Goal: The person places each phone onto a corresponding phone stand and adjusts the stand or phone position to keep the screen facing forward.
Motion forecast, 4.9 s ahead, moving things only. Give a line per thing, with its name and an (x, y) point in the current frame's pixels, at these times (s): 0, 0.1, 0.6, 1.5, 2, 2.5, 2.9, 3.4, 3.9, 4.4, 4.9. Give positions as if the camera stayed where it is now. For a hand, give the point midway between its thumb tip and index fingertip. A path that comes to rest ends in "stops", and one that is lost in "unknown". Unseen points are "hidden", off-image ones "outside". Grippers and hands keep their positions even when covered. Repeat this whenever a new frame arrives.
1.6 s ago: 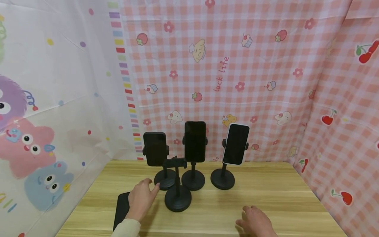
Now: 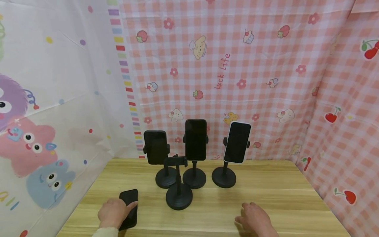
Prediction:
black smartphone: (128, 209) (128, 209) (128, 209) (130, 208) (131, 207) (131, 207) (132, 204) (137, 193) (140, 188) (141, 185) (143, 181)
left hand: (131, 204) (131, 205) (134, 207) (133, 207) (133, 206) (133, 206) (135, 205) (139, 196) (143, 190) (144, 184) (146, 181)

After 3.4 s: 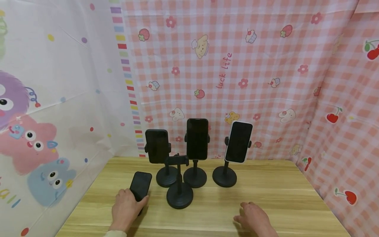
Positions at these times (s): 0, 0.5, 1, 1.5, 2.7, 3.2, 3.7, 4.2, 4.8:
black smartphone: (139, 192) (142, 187) (143, 183) (145, 179) (176, 169) (178, 168) (177, 167) (173, 166) (169, 164)
left hand: (140, 194) (144, 188) (145, 183) (148, 180) (178, 171) (181, 172) (179, 171) (174, 167) (169, 161)
right hand: (234, 209) (234, 209) (232, 206) (231, 205) (218, 185) (200, 167) (186, 158) (181, 158) (179, 159)

